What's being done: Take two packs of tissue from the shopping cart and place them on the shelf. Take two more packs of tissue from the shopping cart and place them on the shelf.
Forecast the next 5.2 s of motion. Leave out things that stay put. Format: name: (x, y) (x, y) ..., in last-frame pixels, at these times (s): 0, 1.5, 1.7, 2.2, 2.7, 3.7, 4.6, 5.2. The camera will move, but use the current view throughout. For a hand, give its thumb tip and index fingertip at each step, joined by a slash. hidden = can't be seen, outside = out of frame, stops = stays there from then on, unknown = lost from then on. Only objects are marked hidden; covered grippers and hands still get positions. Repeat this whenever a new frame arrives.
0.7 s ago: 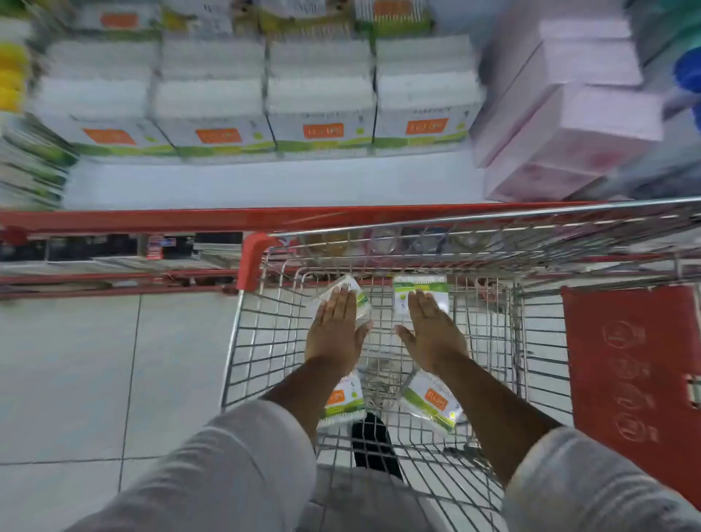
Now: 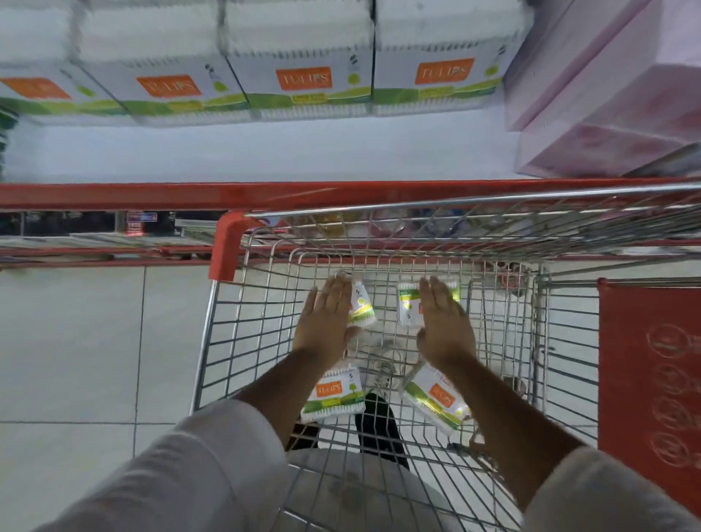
white Tulips tissue pack: (348, 304) outside outside (16, 139) (10, 140) stops
white Tulips tissue pack: (425, 303) (181, 133) (152, 108) (169, 135) stops
white Tulips tissue pack: (332, 393) (332, 393) (332, 393) (332, 393) (332, 393) (354, 386) (315, 139) (327, 117)
white Tulips tissue pack: (437, 396) (437, 396) (437, 396) (437, 396) (437, 397) (438, 399) (454, 117) (481, 102)
left hand: (360, 321)/(345, 275) outside outside (21, 159)/outside (335, 389)/(315, 327) (332, 396)/(335, 370) (287, 147)/(286, 77) (340, 122)/(316, 3)
right hand: (419, 329)/(427, 273) (198, 177)/(113, 44) (161, 124)/(93, 45) (147, 136)/(88, 46) (370, 373)/(384, 312) (445, 412)/(438, 368) (494, 131)/(446, 31) (402, 99)/outside

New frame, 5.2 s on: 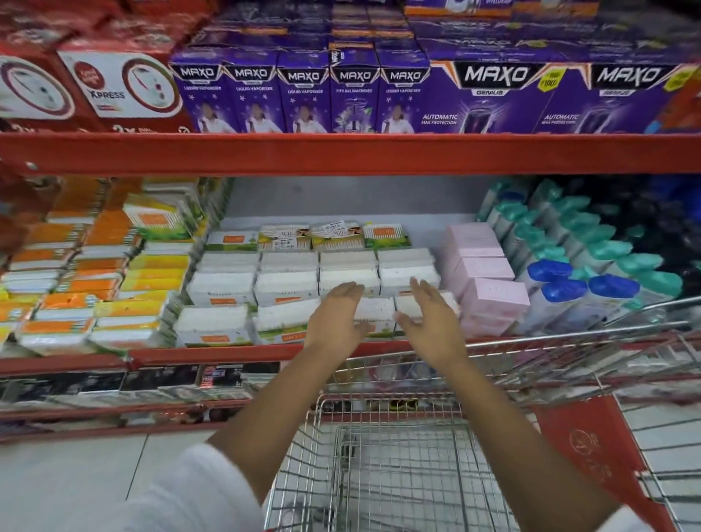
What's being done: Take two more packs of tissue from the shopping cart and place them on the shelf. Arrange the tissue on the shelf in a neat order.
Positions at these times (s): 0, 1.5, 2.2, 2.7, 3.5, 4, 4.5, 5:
white Tulips tissue pack: (215, 326) (211, 311) stops
white Tulips tissue pack: (369, 316) (350, 312) (363, 311) (354, 311) (360, 310) (360, 310) (355, 310) (354, 311)
white Tulips tissue pack: (425, 310) (402, 306) (423, 307) (417, 305) (422, 302) stops
left hand: (375, 318)/(364, 280) (217, 312)/(223, 319) (367, 298)/(364, 318) (361, 303)/(358, 312) (231, 325)/(236, 246) (223, 324)/(243, 251) (274, 328)/(275, 245) (292, 324)/(302, 251)
right hand: (397, 310)/(411, 274) (269, 307)/(268, 312) (419, 303)/(417, 305) (408, 297)/(408, 310) (277, 320)/(288, 249) (302, 322)/(286, 246) (323, 323)/(316, 239) (359, 315)/(348, 250)

